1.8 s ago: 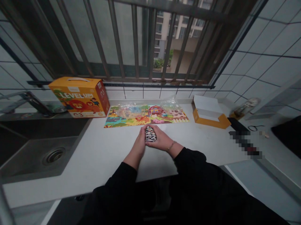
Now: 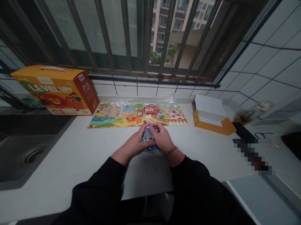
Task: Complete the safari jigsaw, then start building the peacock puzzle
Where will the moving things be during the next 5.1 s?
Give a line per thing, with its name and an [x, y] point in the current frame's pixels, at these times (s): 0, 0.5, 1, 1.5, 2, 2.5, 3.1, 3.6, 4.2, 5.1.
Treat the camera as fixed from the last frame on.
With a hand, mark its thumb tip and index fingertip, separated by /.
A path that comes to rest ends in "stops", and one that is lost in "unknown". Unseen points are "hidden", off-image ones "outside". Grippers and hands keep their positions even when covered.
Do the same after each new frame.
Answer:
stack of colorful jigsaw pieces: [149, 137] [149, 138] [149, 140] [154, 141] stops
left hand: [154, 143]/[152, 123] [153, 143]/[153, 125] [153, 142]/[159, 135] [156, 147]/[154, 134] [156, 144]/[153, 132] stops
right hand: [149, 128]/[150, 127] [148, 129]/[148, 129] [144, 137]/[140, 131] [166, 135]/[163, 130] [189, 136]/[196, 128] [182, 139]/[186, 130] [202, 143]/[210, 137] [193, 139]/[198, 132] [187, 141]/[189, 131] [173, 143]/[176, 131]

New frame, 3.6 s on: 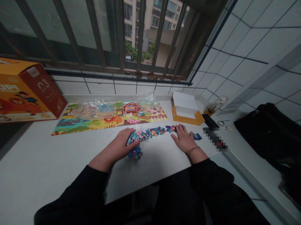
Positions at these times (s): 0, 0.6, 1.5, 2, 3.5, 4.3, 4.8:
stack of colorful jigsaw pieces: [135, 141] [135, 141] [135, 141] [136, 142] [140, 149] stops
left hand: [138, 142]/[135, 131] [138, 142]/[135, 131] [137, 142]/[135, 131] [138, 142]/[135, 131] [143, 155]/[147, 139] [143, 156]/[150, 143] [143, 157]/[151, 147]
right hand: [173, 134]/[177, 126] [167, 136]/[169, 126] [155, 139]/[157, 128] [150, 143]/[149, 131] [149, 155]/[148, 139] [152, 155]/[152, 140] [147, 141]/[148, 134]

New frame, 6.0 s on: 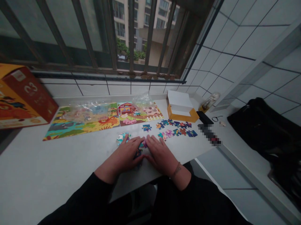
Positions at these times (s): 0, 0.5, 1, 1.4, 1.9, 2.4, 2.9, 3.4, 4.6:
stack of colorful jigsaw pieces: [139, 151] [138, 147] [137, 146] [141, 147] [130, 151] [120, 158] hidden hidden hidden
left hand: [141, 155]/[145, 140] [140, 152]/[143, 140] [139, 150]/[140, 137] [142, 151]/[146, 138] [131, 153]/[133, 141] [117, 160]/[114, 143] [86, 173]/[78, 158] [105, 181]/[104, 160] [113, 183]/[114, 163]
right hand: [147, 155]/[146, 140] [157, 148]/[158, 135] [191, 135]/[196, 131] [154, 152]/[152, 138] [138, 156]/[140, 139] [127, 171]/[125, 151] [119, 172]/[123, 149] [112, 189]/[112, 163] [117, 189]/[119, 161]

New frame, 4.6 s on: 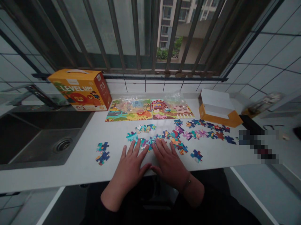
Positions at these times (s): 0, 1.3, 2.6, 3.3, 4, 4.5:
yellow striped jigsaw piece: hidden hidden hidden hidden [161, 148] [167, 142]
left hand: [147, 161]/[148, 146] [133, 177]/[136, 160] [142, 145]/[144, 136] [144, 156]/[140, 142] [149, 136]/[145, 126] [164, 146]/[165, 137]
right hand: [151, 166]/[153, 145] [144, 175]/[142, 154] [137, 168]/[137, 151] [149, 153]/[154, 138] [161, 159]/[165, 143] [158, 164]/[160, 146]

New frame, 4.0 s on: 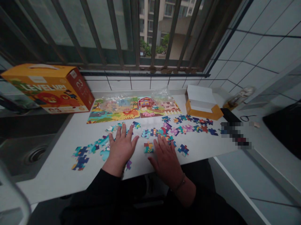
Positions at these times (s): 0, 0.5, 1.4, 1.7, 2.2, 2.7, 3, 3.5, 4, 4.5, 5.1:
pink jigsaw piece: hidden hidden hidden hidden hidden [185, 127] [185, 127] [185, 127] [185, 127] [184, 129] [158, 149]
blue and teal jigsaw piece: [183, 150] [183, 150] [184, 148] [190, 149] hidden hidden hidden hidden hidden hidden hidden
yellow striped jigsaw piece: [149, 148] [154, 141] [132, 147] [124, 149] stops
left hand: [136, 137]/[132, 127] [151, 146]/[153, 136] [152, 154]/[153, 142] [163, 160]/[165, 147] [158, 159]/[162, 147] [154, 154]/[153, 142] [154, 156]/[152, 147] [154, 157]/[152, 149] [151, 155]/[150, 148] [152, 157]/[152, 150] [156, 162]/[162, 154]
right hand: [149, 159]/[153, 142] [145, 164]/[147, 146] [162, 162]/[163, 143] [173, 159]/[172, 144] [189, 149]/[189, 138] [181, 143]/[182, 135] [189, 130]/[191, 128] [189, 128]/[190, 124] [191, 127]/[191, 126] [185, 126]/[182, 125] [184, 130]/[181, 126]

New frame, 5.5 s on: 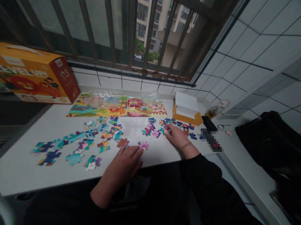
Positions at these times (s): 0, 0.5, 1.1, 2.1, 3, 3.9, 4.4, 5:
teal and peach jigsaw piece: [163, 131] [154, 146] [146, 153] stops
pink jigsaw piece with navy edge: [156, 134] [156, 134] [156, 134] [156, 134] [154, 142] [151, 144] stops
purple jigsaw piece: [151, 127] [151, 127] [151, 127] [151, 127] [151, 127] [152, 128] [157, 131] [160, 157]
left hand: [138, 161]/[144, 151] [139, 160]/[143, 147] [138, 163]/[144, 158] [141, 165]/[146, 155] [138, 162]/[146, 155] [138, 160]/[145, 156] [137, 161]/[144, 157] [140, 161]/[145, 154]
right hand: [166, 133]/[165, 127] [159, 150]/[156, 139] [151, 157]/[148, 151] [155, 146]/[153, 141] [157, 147]/[153, 143] [153, 138]/[149, 136] [158, 135]/[157, 135] [165, 148]/[163, 143]

